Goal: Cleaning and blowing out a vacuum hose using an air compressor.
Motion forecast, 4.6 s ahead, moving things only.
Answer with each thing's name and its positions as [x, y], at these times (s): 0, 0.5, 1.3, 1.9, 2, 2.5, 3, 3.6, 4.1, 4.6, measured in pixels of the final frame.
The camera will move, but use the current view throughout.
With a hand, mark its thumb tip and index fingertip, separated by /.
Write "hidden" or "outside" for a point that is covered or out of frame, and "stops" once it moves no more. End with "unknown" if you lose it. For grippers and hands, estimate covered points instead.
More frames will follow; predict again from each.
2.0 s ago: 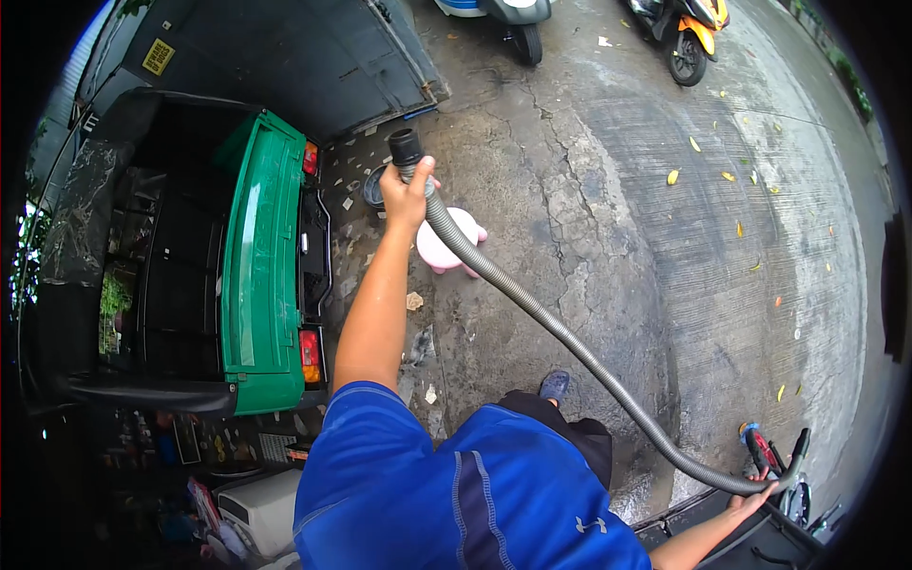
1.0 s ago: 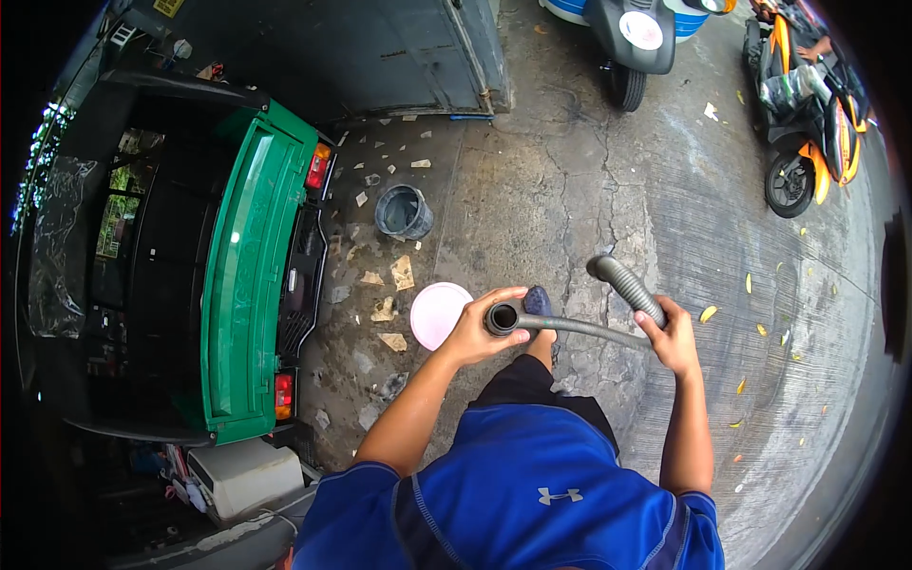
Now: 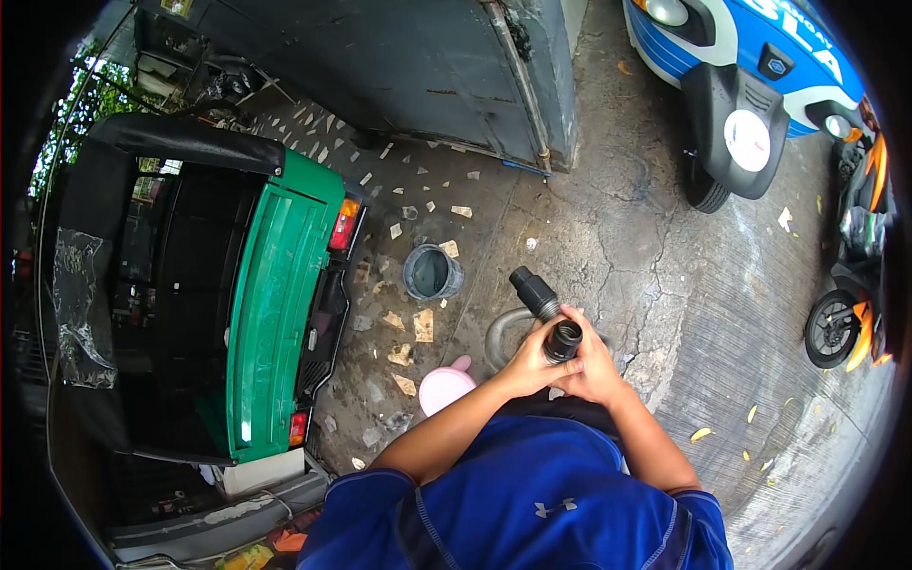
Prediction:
grey ribbed vacuum hose: [499, 331] [603, 276] [509, 291] [411, 246] [346, 281] [320, 327] [614, 300] [726, 473] [767, 506] [811, 496]
left hand: [582, 367]/[575, 320] [568, 298]/[560, 254] [390, 195]/[373, 188] [172, 337]/[162, 346] [122, 412]/[125, 412] [110, 413]/[115, 390] [370, 96]/[395, 105] [851, 357]/[843, 373] unknown
right hand: [546, 381]/[565, 309] [678, 308]/[704, 266] [719, 295]/[722, 304] [694, 215]/[691, 219] [693, 225]/[687, 226] [697, 237]/[689, 229] [704, 460]/[702, 446] outside outside outside

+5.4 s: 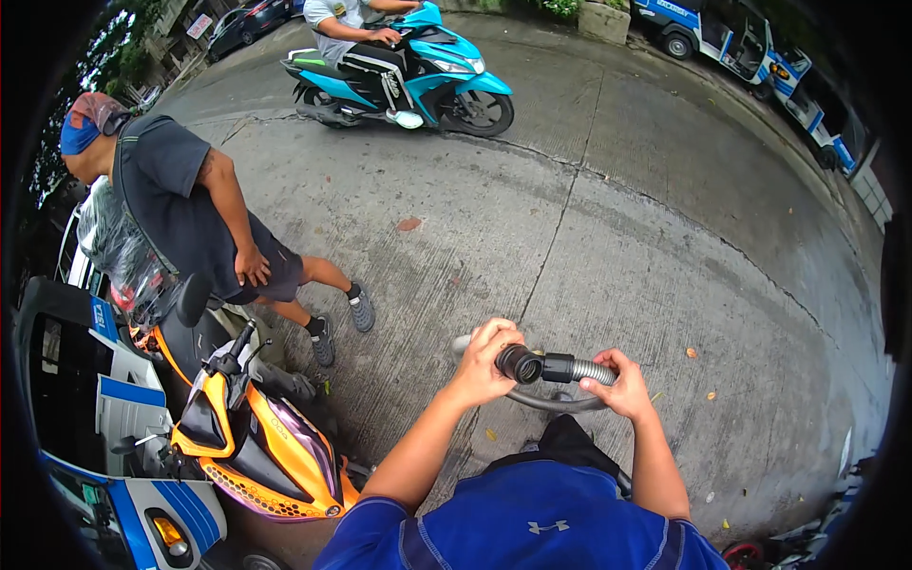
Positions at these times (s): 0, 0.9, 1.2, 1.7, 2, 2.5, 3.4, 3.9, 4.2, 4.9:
grey ribbed vacuum hose: [549, 405] [432, 89] [391, 76] [291, 63] [246, 83] [198, 109] [140, 182] [141, 238] [133, 242] [91, 299]
left hand: [517, 369]/[517, 342] [369, 97]/[379, 85] [344, 78]/[345, 75] [272, 82]/[266, 90] [239, 95]/[235, 102] [192, 115]/[191, 123] [139, 186]/[138, 194] [142, 227]/[144, 233] [128, 245]/[128, 250] [97, 286]/[96, 291]
right hand: [580, 386]/[598, 364] [374, 94]/[370, 84] [343, 80]/[343, 71] [272, 86]/[268, 88] [241, 98]/[237, 105] [195, 120]/[194, 122] [146, 177]/[147, 175] [137, 196]/[138, 197] [140, 208]/[142, 208] [99, 253]/[101, 253]

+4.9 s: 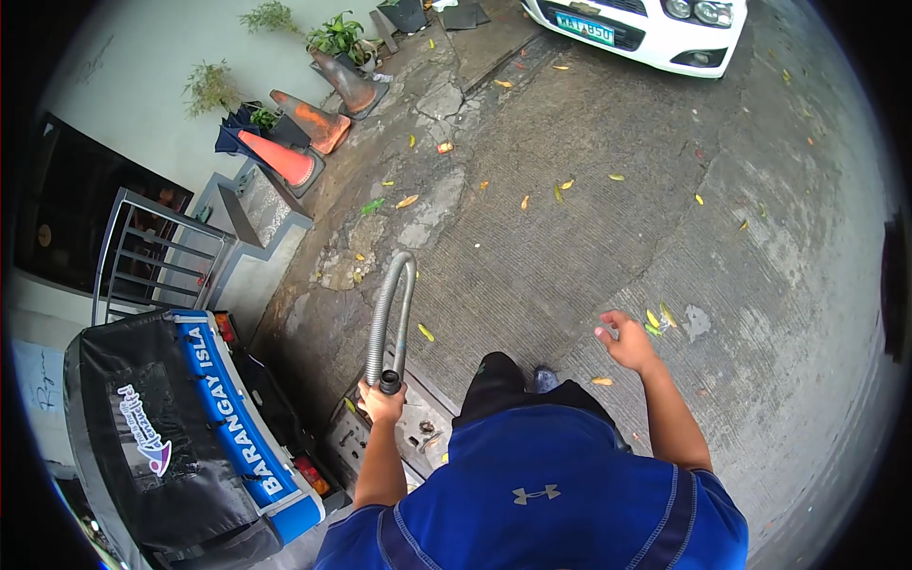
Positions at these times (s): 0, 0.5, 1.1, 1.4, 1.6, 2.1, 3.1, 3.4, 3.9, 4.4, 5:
grey ribbed vacuum hose: [405, 259] [419, 237] [427, 55] [437, 13] [440, 2] outside outside outside outside outside outside
left hand: [405, 388]/[386, 385] [404, 244]/[385, 258] [415, 69]/[401, 81] [424, 32]/[413, 40] [423, 5]/[413, 13] outside outside outside outside outside outside
right hand: [598, 332]/[605, 320] [623, 261]/[620, 268] [572, 70]/[572, 74] [544, 9]/[544, 11] outside outside outside outside outside outside outside

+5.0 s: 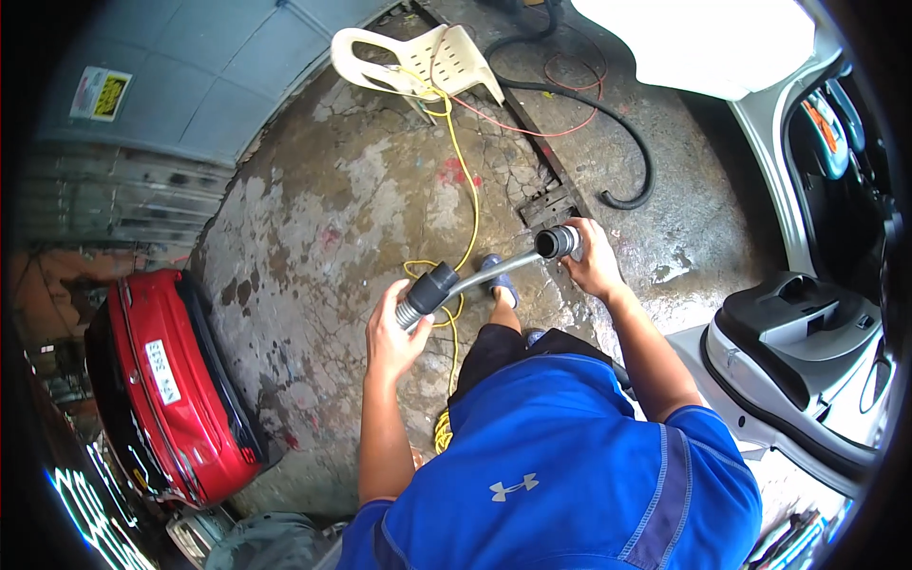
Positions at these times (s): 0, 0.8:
grey ribbed vacuum hose: [492, 271] [545, 160]
left hand: [433, 315]/[406, 282] [510, 135]/[495, 134]
right hand: [561, 258]/[568, 225] [588, 210]/[598, 185]

